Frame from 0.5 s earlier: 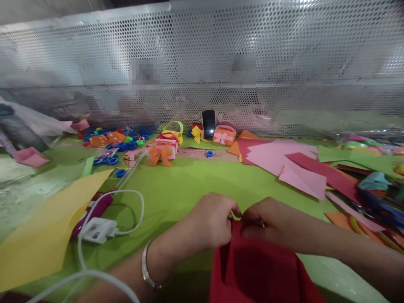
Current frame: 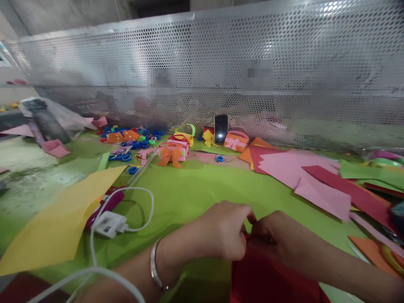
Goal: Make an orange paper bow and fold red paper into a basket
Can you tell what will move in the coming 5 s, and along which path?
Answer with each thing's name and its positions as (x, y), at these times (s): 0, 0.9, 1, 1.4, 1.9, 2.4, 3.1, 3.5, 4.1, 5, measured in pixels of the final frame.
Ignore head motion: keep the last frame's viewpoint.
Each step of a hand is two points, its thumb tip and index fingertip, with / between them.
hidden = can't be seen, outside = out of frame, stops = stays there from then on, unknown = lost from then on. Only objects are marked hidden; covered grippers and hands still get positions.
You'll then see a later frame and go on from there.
red folded paper sheet: (268, 278) (262, 280) (268, 282) (269, 282) (276, 292) (271, 286) (265, 291) (269, 295) (273, 299) outside
left hand: (242, 241)/(257, 229) (235, 235)/(249, 234) (238, 239)/(250, 232) (238, 235)/(252, 228) (240, 236)/(254, 233) (237, 233)/(247, 226) (270, 243)/(244, 256) (263, 246)/(249, 253) (258, 245)/(249, 253) (251, 241)/(240, 252)
right hand: (251, 243)/(272, 251) (268, 249)/(289, 262) (270, 250)/(290, 264) (253, 233)/(258, 253) (253, 238)/(256, 253) (287, 257)/(271, 229) (296, 251)/(282, 258) (295, 248)/(276, 249) (281, 254)/(275, 258) (291, 253)/(287, 270)

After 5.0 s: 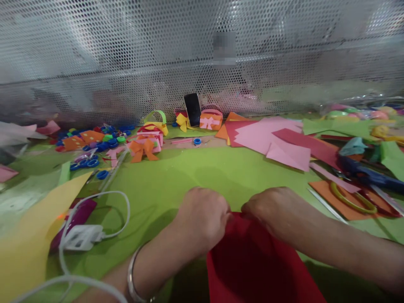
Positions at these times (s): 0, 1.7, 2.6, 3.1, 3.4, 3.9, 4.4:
red folded paper sheet: (254, 261) (244, 246) (239, 245) (244, 248) (245, 252) (248, 251) (251, 257)
left hand: (228, 214)/(220, 227) (218, 198)/(218, 205) (217, 189)/(219, 197) (220, 189)/(223, 199) (216, 189)/(219, 196) (220, 188)/(219, 199) (223, 203)/(221, 212)

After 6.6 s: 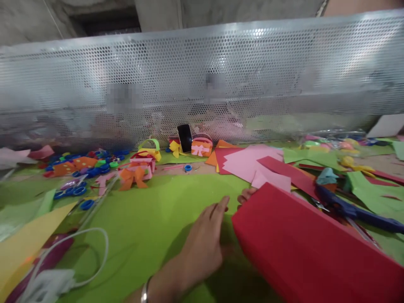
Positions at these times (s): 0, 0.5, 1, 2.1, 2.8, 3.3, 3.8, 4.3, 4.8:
red folded paper sheet: hidden (230, 183) (235, 189) (236, 191) (226, 197) (231, 196) (229, 191) stops
left hand: (234, 247)/(229, 199) (214, 208)/(216, 203) (219, 206)/(221, 216) (227, 240)/(226, 204) (220, 206)/(233, 216) (228, 214)/(233, 225) (227, 214)/(235, 221) (223, 217)/(224, 220) (226, 209)/(217, 221)

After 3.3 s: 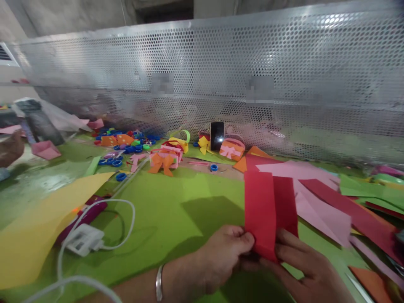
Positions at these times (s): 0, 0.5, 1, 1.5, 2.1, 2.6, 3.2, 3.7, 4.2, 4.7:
red folded paper sheet: (269, 212) (268, 206) (268, 205) (265, 205) (275, 212) (285, 209) (289, 209) (308, 216) (315, 222) (307, 222)
left hand: (269, 235)/(267, 248) (266, 233)/(271, 244) (251, 232)/(254, 238) (265, 227)/(246, 235) (255, 247)/(253, 241) (258, 251)/(261, 246) (256, 241)/(262, 244) (259, 237)/(259, 241) (249, 237)/(255, 247) (260, 255)/(262, 233)
right hand: (262, 257)/(256, 255) (270, 248)/(269, 241) (266, 245)/(262, 247) (266, 249)/(263, 245) (269, 258)/(265, 249) (269, 252)/(267, 242) (272, 256)/(270, 237) (277, 247)/(270, 244) (271, 247)/(271, 250) (269, 248)/(272, 223)

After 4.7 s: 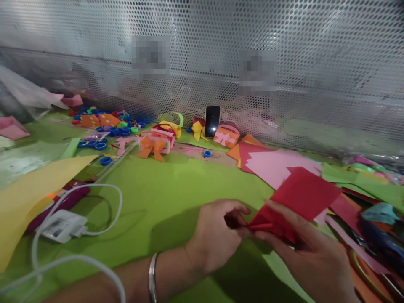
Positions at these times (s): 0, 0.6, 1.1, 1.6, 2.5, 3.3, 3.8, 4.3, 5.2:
red folded paper sheet: (295, 205) (289, 208) (289, 205) (281, 207) (303, 187) (287, 175) (246, 165) (242, 172) (253, 194)
left hand: (248, 234)/(252, 215) (250, 235)/(261, 233) (246, 230)/(256, 230) (241, 221)/(249, 222) (224, 210)/(232, 217) (227, 201)/(229, 213) (231, 192)/(231, 195) (226, 205)/(232, 202) (264, 278)/(263, 218)
right hand: (258, 229)/(262, 206) (262, 223)/(289, 184) (273, 219)/(267, 205) (294, 218)/(297, 188) unknown

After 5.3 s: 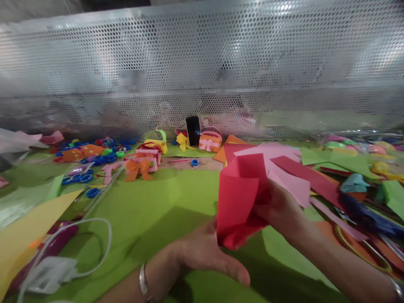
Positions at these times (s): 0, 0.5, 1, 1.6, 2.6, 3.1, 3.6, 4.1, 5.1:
red folded paper sheet: (241, 199) (231, 206) (219, 194) (211, 194) (219, 186) (222, 183) (223, 186) (220, 184) (216, 189)
left hand: (255, 289)/(255, 226) (246, 243)/(253, 233) (222, 202)/(231, 203) (210, 210)/(224, 207) (188, 175)/(198, 175) (218, 214)/(230, 211) (217, 214)/(236, 209) (219, 213)/(222, 197) (217, 208)/(210, 209)
right hand: (243, 202)/(246, 184) (242, 203)/(245, 200) (238, 213)/(232, 198) (243, 211)/(228, 197) (239, 204)/(240, 208) (235, 205)/(237, 208) (230, 212)/(234, 212) (231, 224)/(224, 213) (233, 217)/(228, 211)

